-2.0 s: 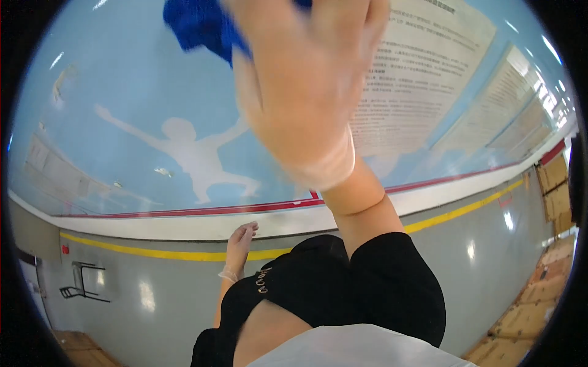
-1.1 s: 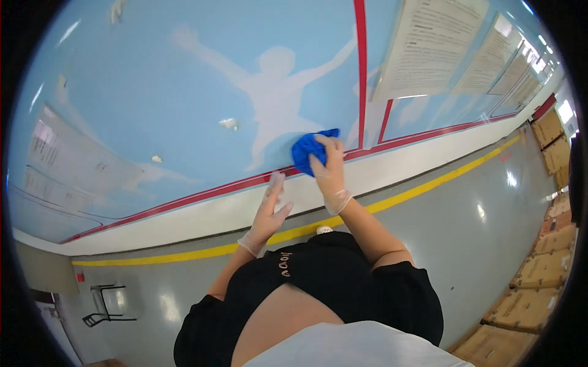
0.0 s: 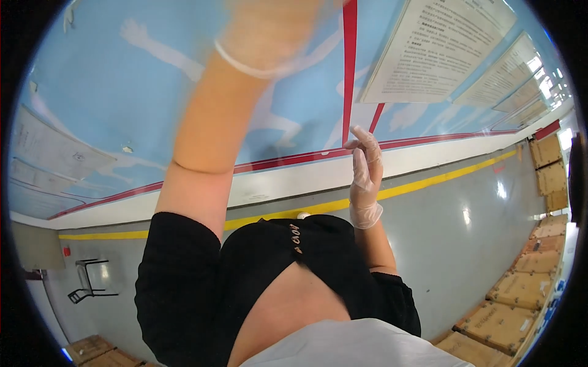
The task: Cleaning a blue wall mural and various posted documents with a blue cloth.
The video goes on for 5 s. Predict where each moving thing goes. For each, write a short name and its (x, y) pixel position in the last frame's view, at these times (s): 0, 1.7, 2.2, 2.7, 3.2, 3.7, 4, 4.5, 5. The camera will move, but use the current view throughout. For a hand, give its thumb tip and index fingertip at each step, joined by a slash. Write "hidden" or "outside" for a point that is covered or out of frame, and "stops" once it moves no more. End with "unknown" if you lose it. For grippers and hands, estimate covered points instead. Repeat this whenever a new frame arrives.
blue cleaning cloth: hidden hidden hidden hidden (199, 77) (227, 170) (293, 175) (439, 112) (283, 131)
right hand: (355, 150)/(355, 129) (356, 138)/(339, 128) (341, 146)/(329, 138) (333, 149)/(320, 144) (313, 156)/(301, 153) (306, 168)/(298, 155) (290, 169)/(298, 129) (448, 104)/(463, 109) (281, 146)/(278, 127)

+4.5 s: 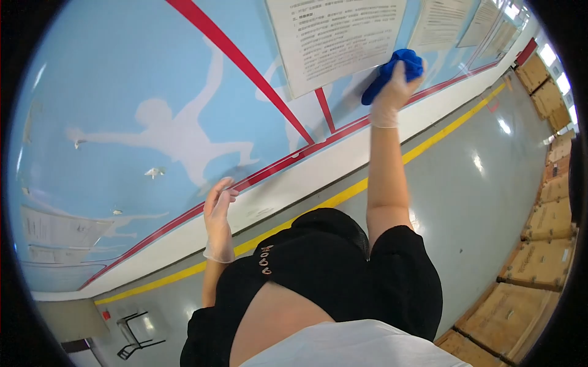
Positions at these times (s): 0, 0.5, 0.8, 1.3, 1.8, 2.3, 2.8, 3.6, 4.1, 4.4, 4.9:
blue cleaning cloth: (395, 73) (241, 153) (206, 161) (207, 102) (276, 160) (169, 16) (183, 199) (31, 179) hidden hidden (31, 169)
left hand: (227, 191)/(230, 179) (230, 200)/(232, 189) (236, 207)/(242, 201) (247, 201)/(254, 197) (233, 212)/(241, 208) (202, 245)/(209, 240) (190, 267)/(197, 264) (188, 268)/(194, 263) (198, 260)/(204, 255) (205, 255)/(212, 250) (209, 248)/(215, 242)
right hand: (400, 61)/(421, 60) (246, 166)/(232, 152) (212, 163)/(183, 164) (211, 95)/(188, 87) (276, 162)/(257, 160) (170, 11)/outside (184, 198)/(166, 206) unknown

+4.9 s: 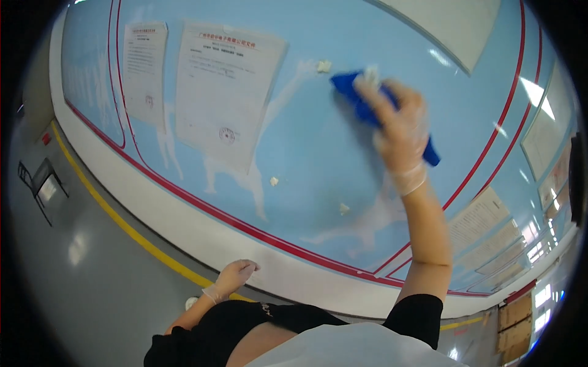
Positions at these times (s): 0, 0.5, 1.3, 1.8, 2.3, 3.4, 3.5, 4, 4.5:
blue cleaning cloth: (379, 106) (268, 22) (191, 5) (344, 66) (272, 65) (198, 75) (195, 80) (196, 178) (279, 216)
left hand: (250, 269)/(256, 270) (191, 232)/(197, 236) (168, 229)/(173, 232) (173, 235)/(179, 237) (165, 242)/(171, 244) (152, 242)/(157, 244) (152, 243)/(157, 244) (153, 240)/(157, 242) (149, 235)/(153, 236)
right hand: (382, 110)/(361, 83) (250, 15)/outside (170, 15)/(163, 10) (346, 65)/(326, 38) (241, 30)/(222, 4) (174, 48)/(171, 31) (172, 61)/(167, 47) (183, 183)/(179, 177) (281, 221)/(280, 204)

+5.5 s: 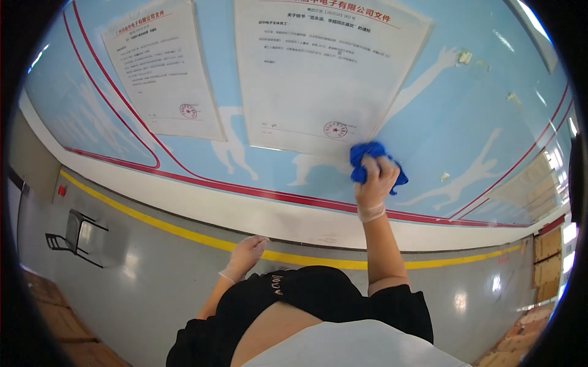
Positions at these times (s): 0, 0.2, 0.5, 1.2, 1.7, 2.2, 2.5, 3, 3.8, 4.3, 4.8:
blue cleaning cloth: (375, 163) (360, 192) (346, 214) (355, 175) (200, 185) (194, 151) (223, 157) (305, 175) (219, 75) (239, 188) (230, 124)
left hand: (265, 243)/(265, 241) (282, 240)/(282, 238) (288, 242)/(289, 241) (237, 235)/(242, 232) (202, 201)/(204, 182) (183, 149)/(176, 140) (235, 155)/(217, 145) (322, 188)/(329, 182) (248, 71)/(233, 38) (251, 192)/(247, 178) (246, 116)/(229, 97)
right hand: (361, 170)/(363, 156) (348, 196)/(343, 185) (340, 220)/(330, 209) (350, 172)/(365, 171) (202, 202)/(204, 176) (307, 228)/(318, 207) (360, 265)/(371, 252) (368, 257)/(376, 243) (351, 253)/(355, 242) (347, 253)/(349, 241) (362, 260)/(363, 251)

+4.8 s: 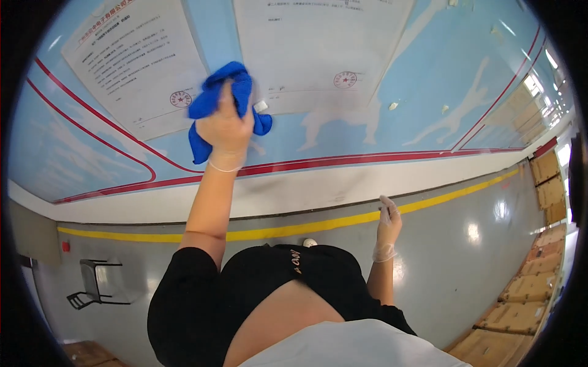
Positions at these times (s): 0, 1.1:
blue cleaning cloth: (227, 103) (182, 135)
left hand: (241, 91)/(219, 75) (184, 112)/(171, 120)
right hand: (385, 207)/(383, 198) (369, 208)/(365, 200)

